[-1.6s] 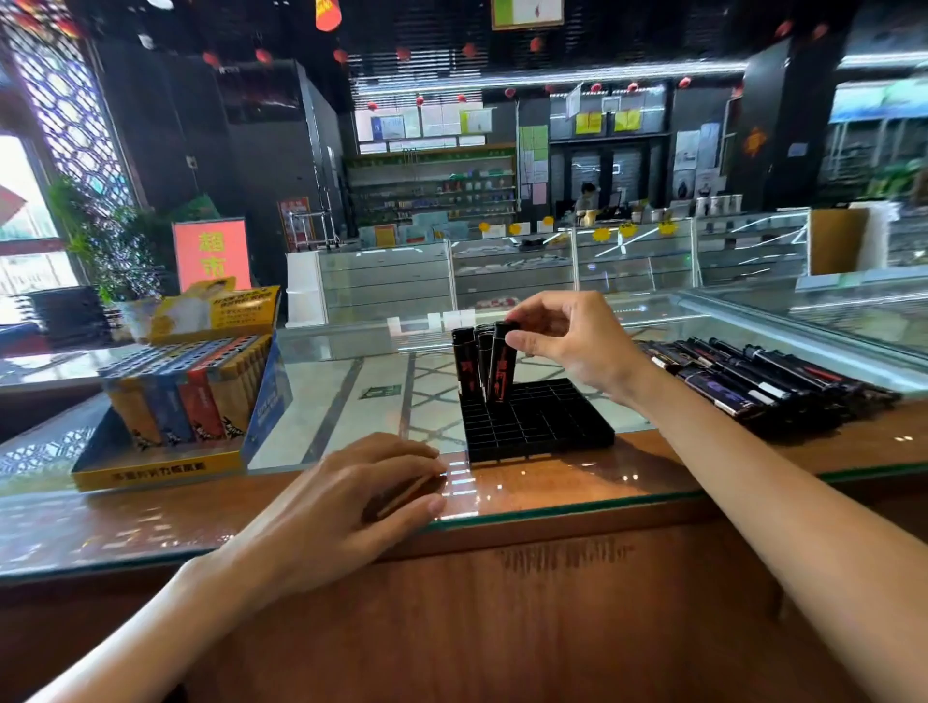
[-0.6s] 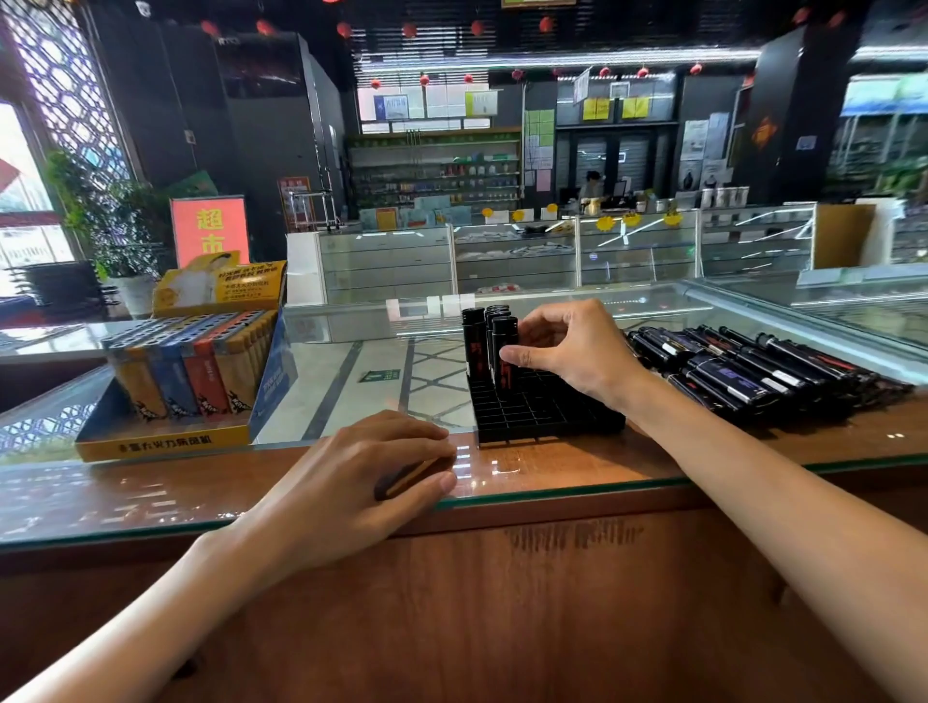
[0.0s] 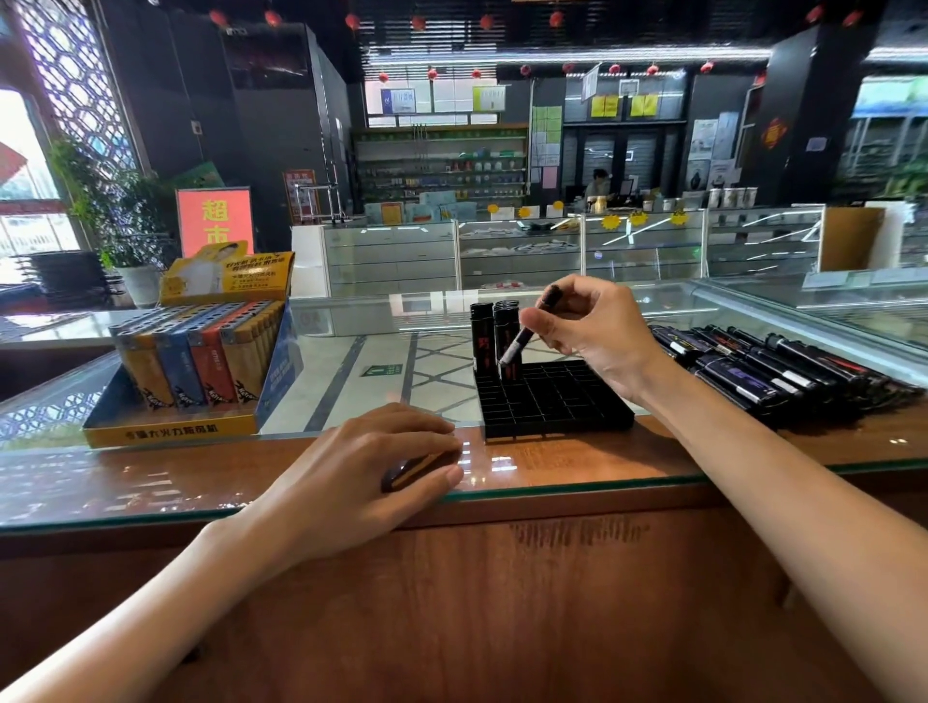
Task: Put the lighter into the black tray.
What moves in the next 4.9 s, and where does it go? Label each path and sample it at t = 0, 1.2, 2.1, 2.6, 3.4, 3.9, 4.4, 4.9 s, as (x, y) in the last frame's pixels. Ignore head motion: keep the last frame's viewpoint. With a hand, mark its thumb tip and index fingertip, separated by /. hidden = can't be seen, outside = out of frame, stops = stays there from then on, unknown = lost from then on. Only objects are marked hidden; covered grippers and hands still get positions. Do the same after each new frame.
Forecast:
black lighter with red lettering: (529, 326) (516, 351) (515, 342) stops
bunch of black lighters: hidden hidden (659, 348) (659, 348) (662, 348) (674, 318) (673, 322) (455, 351)
black lighter with green lettering: hidden hidden hidden hidden hidden hidden (642, 321) (480, 352)
left hand: (461, 469)/(471, 443) (462, 468)/(468, 447) (693, 351)/(682, 352) (698, 329)/(625, 331) (655, 351)/(635, 349) (659, 346)/(641, 314) (673, 333)/(648, 331) (499, 369)/(488, 347)
right hand: (524, 319)/(536, 313) (503, 348)/(522, 338) outside outside outside outside (878, 273)/(859, 259) (480, 337)/(494, 329)

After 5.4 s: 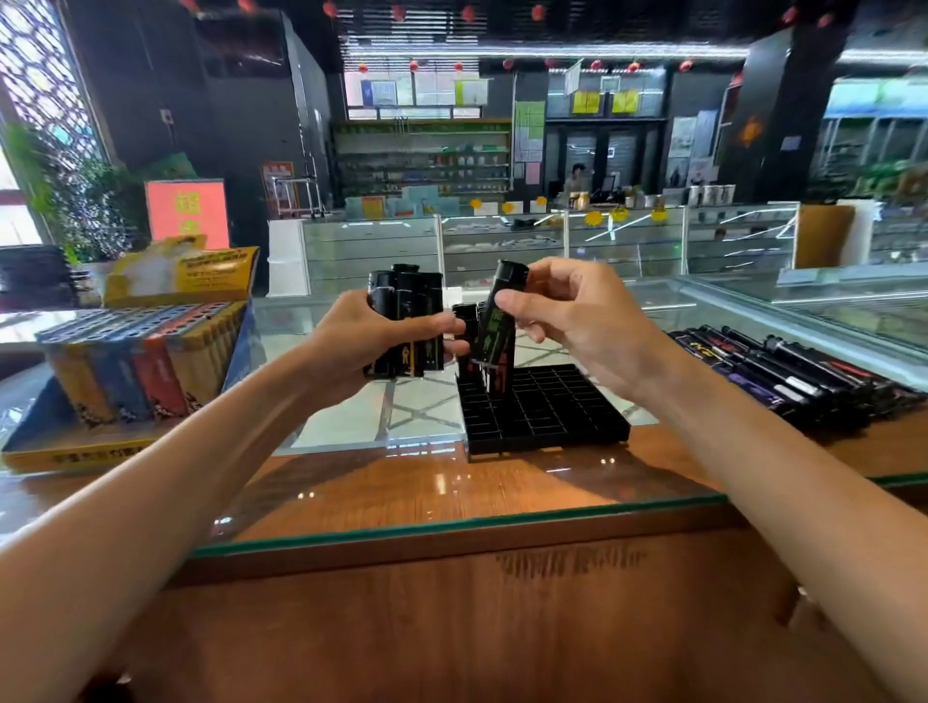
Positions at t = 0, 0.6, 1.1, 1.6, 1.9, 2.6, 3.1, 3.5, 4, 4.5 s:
bunch of black lighters: (406, 322) (392, 318) (397, 323) (412, 331) (428, 343) (508, 337) (435, 333) (438, 336) (467, 334) (483, 335)
black lighter with green lettering: (500, 316) (555, 293) (527, 325) (519, 336) (518, 337) (519, 331) (519, 325) hidden hidden hidden
black lighter with green lettering: (432, 322) (418, 317) (422, 322) (438, 331) (454, 345) (539, 341) (550, 327) (538, 338) (529, 341) (526, 347)
left hand: (453, 321)/(450, 322) (432, 314)/(436, 321) (432, 321)/(441, 332) (444, 337)/(459, 335) (461, 358)/(475, 352) (547, 350)/(547, 323) (473, 295)/(453, 318) (463, 311)/(462, 318) (488, 323)/(517, 323) (502, 331)/(541, 329)
right hand: (497, 302)/(499, 296) (558, 275)/(538, 275) (526, 323)/(530, 318) (511, 337)/(523, 342) (511, 337)/(510, 327) (535, 314)/(524, 311) (544, 307)/(540, 299) (530, 323)/(534, 310) (519, 344)/(528, 330) (530, 294)/(539, 307)

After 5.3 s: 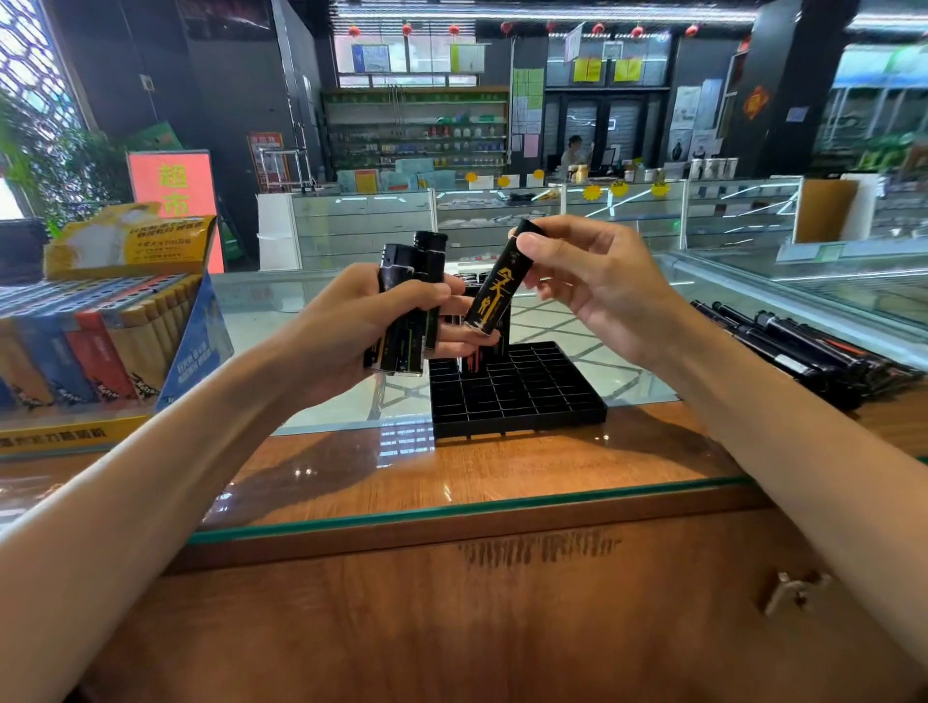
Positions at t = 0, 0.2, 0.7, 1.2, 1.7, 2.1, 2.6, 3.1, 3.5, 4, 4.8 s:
bunch of black lighters: (407, 304) (394, 307) (378, 311) (382, 314) (386, 318) (385, 318) (386, 321) (390, 324) (399, 324) (394, 326) (372, 329)
black lighter with yellow lettering: (503, 278) (517, 283) (529, 297) (516, 318) (518, 316) (526, 294) (528, 301) (516, 317) (512, 328) stops
black lighter with green lettering: (429, 286) (421, 288) (405, 293) (407, 298) (415, 303) (412, 303) (413, 306) (419, 309) (427, 308) (432, 309) (506, 308)
left hand: (450, 292)/(466, 299) (429, 294)/(449, 305) (416, 296)/(435, 294) (419, 297)/(435, 299) (428, 299)/(436, 310) (425, 300)/(433, 310) (426, 302)/(435, 315) (428, 308)/(444, 309) (437, 315)/(462, 307) (443, 307)/(471, 293) (416, 266)/(401, 304)
right hand: (524, 245)/(515, 241) (526, 247)/(518, 247) (527, 273)/(528, 254) (511, 295)/(511, 283) (511, 318)/(516, 297) (524, 288)/(531, 279) (513, 282)/(538, 292) (499, 311)/(530, 317) (508, 274)/(524, 257) (449, 274)/(454, 278) (517, 280)/(521, 266)

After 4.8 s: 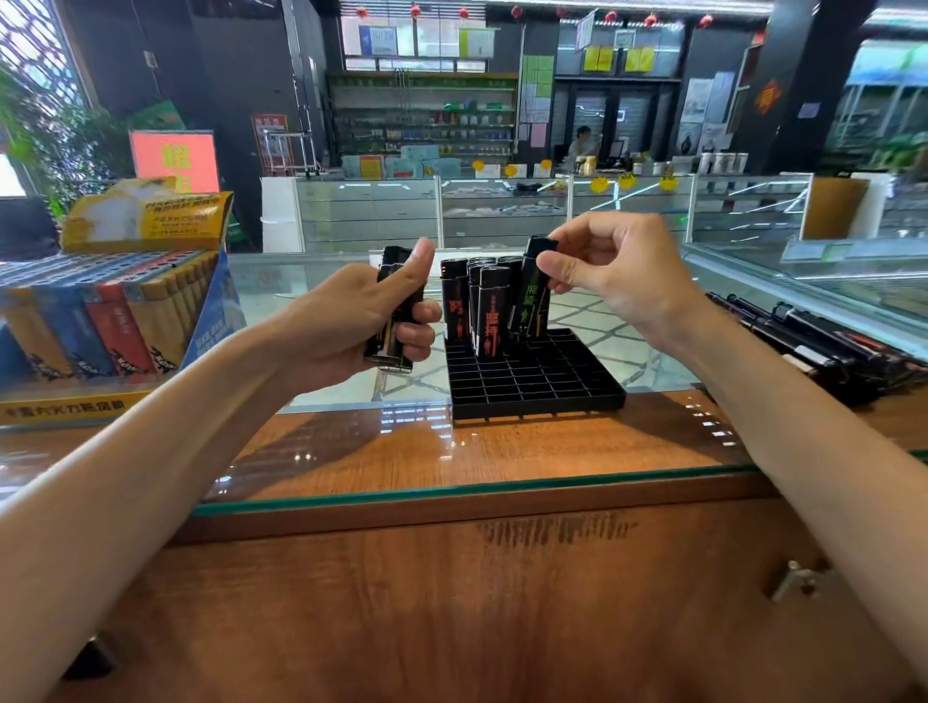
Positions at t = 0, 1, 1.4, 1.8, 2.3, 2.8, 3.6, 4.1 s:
bunch of black lighters: (394, 309) (442, 307) (441, 325) hidden hidden hidden hidden hidden
black lighter with green lettering: (532, 290) (520, 308) stops
black lighter with yellow lettering: hidden (454, 301) (460, 318) (526, 255) (547, 300) (541, 304) (550, 296) (550, 296)
black lighter with green lettering: hidden (424, 336) (427, 340) (431, 316) (435, 312) (457, 311) (471, 294) (559, 288)
left hand: (442, 246)/(424, 285) (456, 284)/(489, 295) (472, 300)/(497, 311) (455, 274)/(477, 297) (453, 287)/(478, 287) (458, 306)/(498, 286) (465, 291)/(506, 286) (430, 441)/(453, 410)
right hand: (538, 264)/(543, 250) (515, 283)/(533, 276) (480, 261)/(479, 265) (556, 214)/(550, 211) (555, 273)/(553, 260) (542, 281)/(550, 269) (499, 258)/(467, 245) (564, 253)/(565, 247)

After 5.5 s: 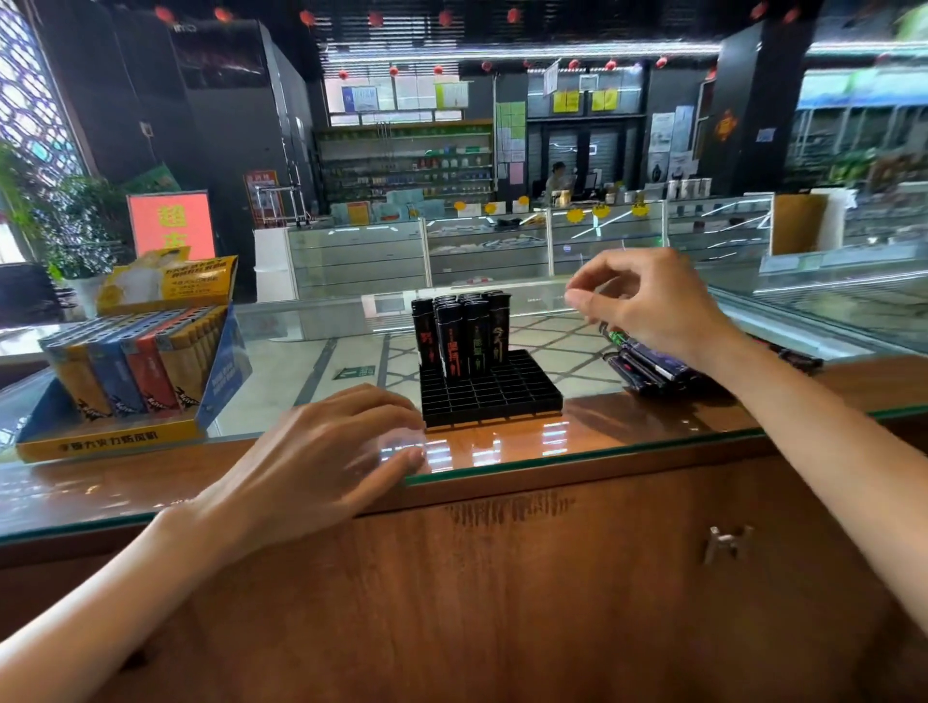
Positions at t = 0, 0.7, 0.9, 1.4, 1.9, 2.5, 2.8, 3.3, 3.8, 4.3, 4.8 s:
bunch of black lighters: (648, 368) (648, 368) (648, 368) (638, 373) (598, 372) (628, 321) (607, 332) (626, 335) (475, 354) (363, 334) (360, 319)
black lighter with red lettering: hidden hidden hidden hidden hidden hidden hidden (663, 332) (511, 360) (475, 350) (525, 311)
left hand: (426, 451)/(430, 432) (684, 334)/(642, 356) (676, 355)/(646, 362) (670, 346)/(632, 362) (642, 361)/(611, 356) (660, 349)/(646, 337) (654, 343)/(626, 335) (698, 342)/(650, 338) (519, 362)/(512, 341) (396, 325)/(400, 336) (390, 314)/(393, 325)
right hand: (565, 300)/(570, 293) (798, 354)/(796, 347) (805, 367)/(800, 350) (810, 369)/(802, 355) (816, 371)/(810, 354) (819, 371)/(811, 354) (818, 372)/(811, 356) (838, 343)/(834, 317) (499, 335)/(500, 348) (478, 325)/(477, 339) (528, 302)/(527, 305)

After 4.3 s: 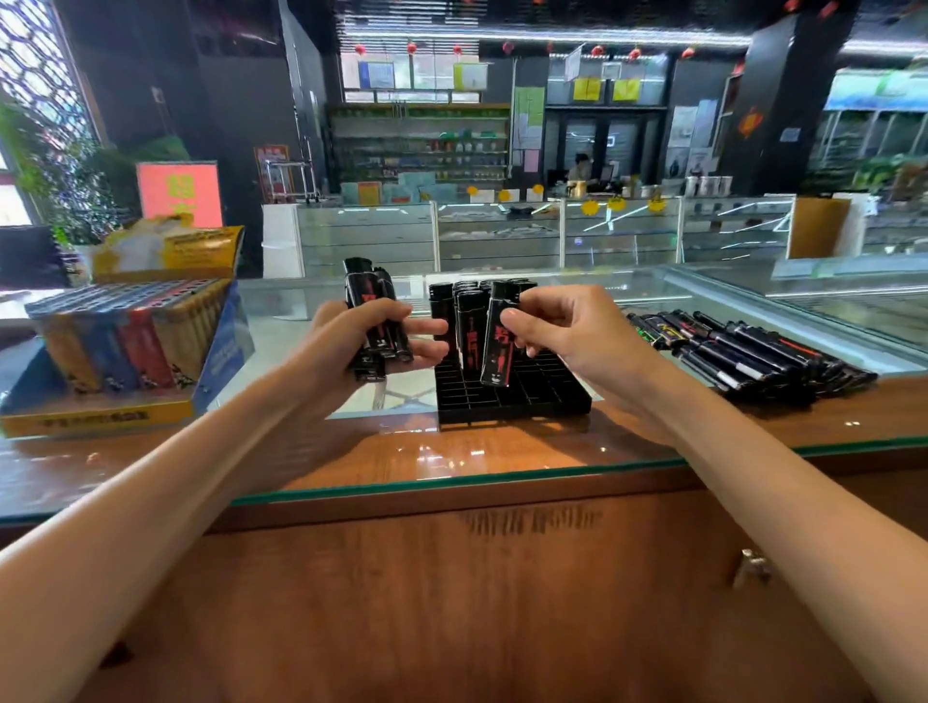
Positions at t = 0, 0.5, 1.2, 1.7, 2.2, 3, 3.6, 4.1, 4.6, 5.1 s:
bunch of black lighters: (374, 319) (372, 302) (376, 310) (362, 304) (343, 297) (369, 310) (360, 320) (351, 317) (353, 322) (369, 334)
black lighter with red lettering: (499, 344) (554, 304) (517, 295) (457, 302) (436, 318) stops
black lighter with purple lettering: (390, 312) (390, 298) (395, 310) (387, 301) (369, 290) (404, 302) (423, 294) (513, 298) (545, 295) (540, 307)
left hand: (411, 311)/(414, 323) (404, 298)/(407, 310) (411, 312)/(411, 322) (401, 302)/(406, 305) (384, 290)/(388, 299) (406, 304)/(426, 294) (411, 308)/(438, 311) (401, 296)/(414, 313) (411, 302)/(411, 322) (406, 301)/(424, 326)
right hand: (501, 315)/(500, 332) (556, 293)/(554, 297) (516, 262)/(507, 280) (461, 276)/(466, 269) (428, 291)/(429, 279) (437, 263)/(410, 235) (442, 271)/(433, 257) (527, 261)/(521, 254) (549, 266)/(549, 259) (546, 283)/(545, 269)

